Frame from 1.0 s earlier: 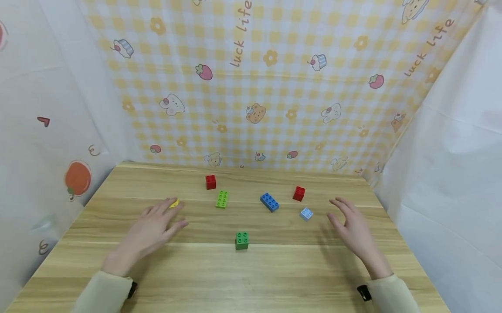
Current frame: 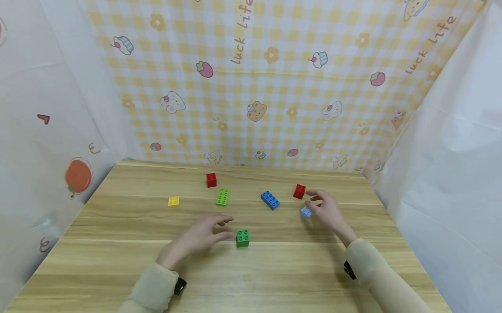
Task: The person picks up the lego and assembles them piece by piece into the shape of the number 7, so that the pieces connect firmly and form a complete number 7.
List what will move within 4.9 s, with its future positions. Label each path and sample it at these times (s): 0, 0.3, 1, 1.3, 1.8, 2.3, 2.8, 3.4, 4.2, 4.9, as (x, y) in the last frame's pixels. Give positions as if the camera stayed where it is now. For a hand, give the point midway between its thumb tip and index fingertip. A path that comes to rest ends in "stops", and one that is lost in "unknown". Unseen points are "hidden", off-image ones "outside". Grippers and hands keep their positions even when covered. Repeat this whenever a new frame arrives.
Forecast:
red square brick: (300, 191) (300, 191) (300, 191) (299, 191) (299, 191) (296, 189) (286, 178) (274, 191) (262, 214) (251, 228)
left hand: (230, 228) (236, 235) (240, 241) stops
right hand: (304, 198) (303, 195) (301, 188) (299, 187) (296, 191) (294, 188) (283, 179) (270, 192) (258, 215) (244, 229)

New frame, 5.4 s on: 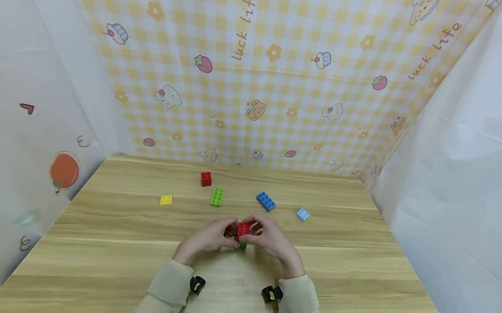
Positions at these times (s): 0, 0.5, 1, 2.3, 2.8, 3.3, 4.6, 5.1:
left hand: (237, 242) (237, 242) (236, 242) (232, 236) (212, 207) (205, 194) (203, 174) (205, 179)

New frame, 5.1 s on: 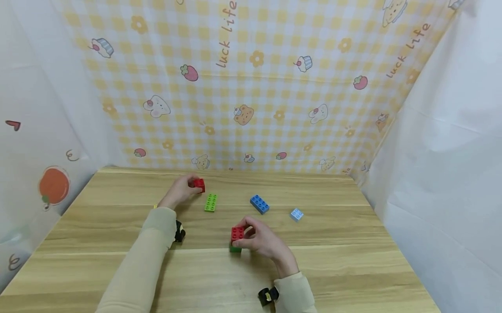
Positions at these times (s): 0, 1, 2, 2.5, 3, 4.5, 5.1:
red square brick: (198, 185) (200, 184) (206, 184) (211, 189) (216, 195) (226, 219) (235, 226)
left hand: (197, 185) (197, 183) (205, 184) (210, 188) (215, 194) (227, 221) (235, 229)

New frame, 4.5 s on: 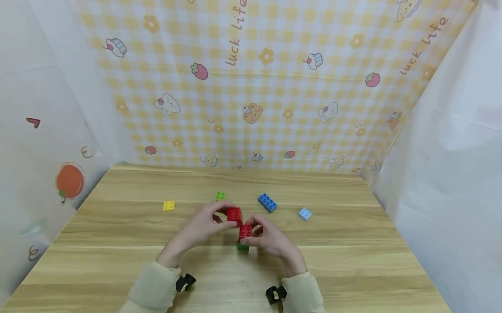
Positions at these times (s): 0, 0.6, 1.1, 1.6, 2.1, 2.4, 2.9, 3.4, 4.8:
red square brick: (235, 217) (243, 224) (244, 226) stops
left hand: (235, 218) (243, 226) (244, 228) (246, 227) (247, 226) (247, 226) (246, 226) (247, 228) (240, 229)

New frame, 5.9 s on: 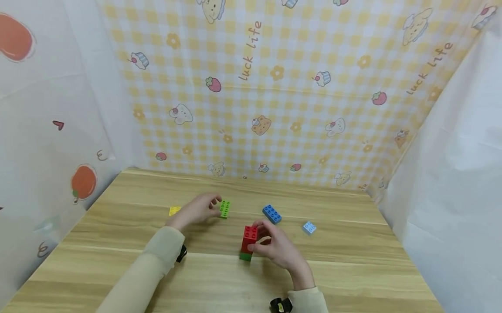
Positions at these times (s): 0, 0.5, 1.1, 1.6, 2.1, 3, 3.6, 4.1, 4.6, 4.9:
lime green rectangular plate: (224, 209) (224, 208) (224, 206) (227, 205) (229, 203) (238, 210) (239, 224) (244, 229) stops
left hand: (218, 208) (222, 207) (222, 211) (220, 210) (225, 208) (234, 216) (236, 228) (240, 233) stops

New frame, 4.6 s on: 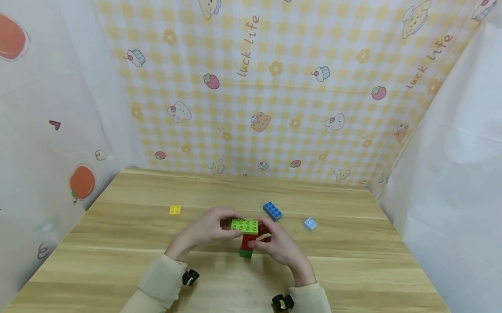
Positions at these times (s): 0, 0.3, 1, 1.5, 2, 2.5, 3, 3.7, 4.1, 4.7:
left hand: (241, 230) (241, 230) (240, 231) (241, 232) (228, 221) (191, 208) (175, 209) (170, 215) (171, 216) (174, 218)

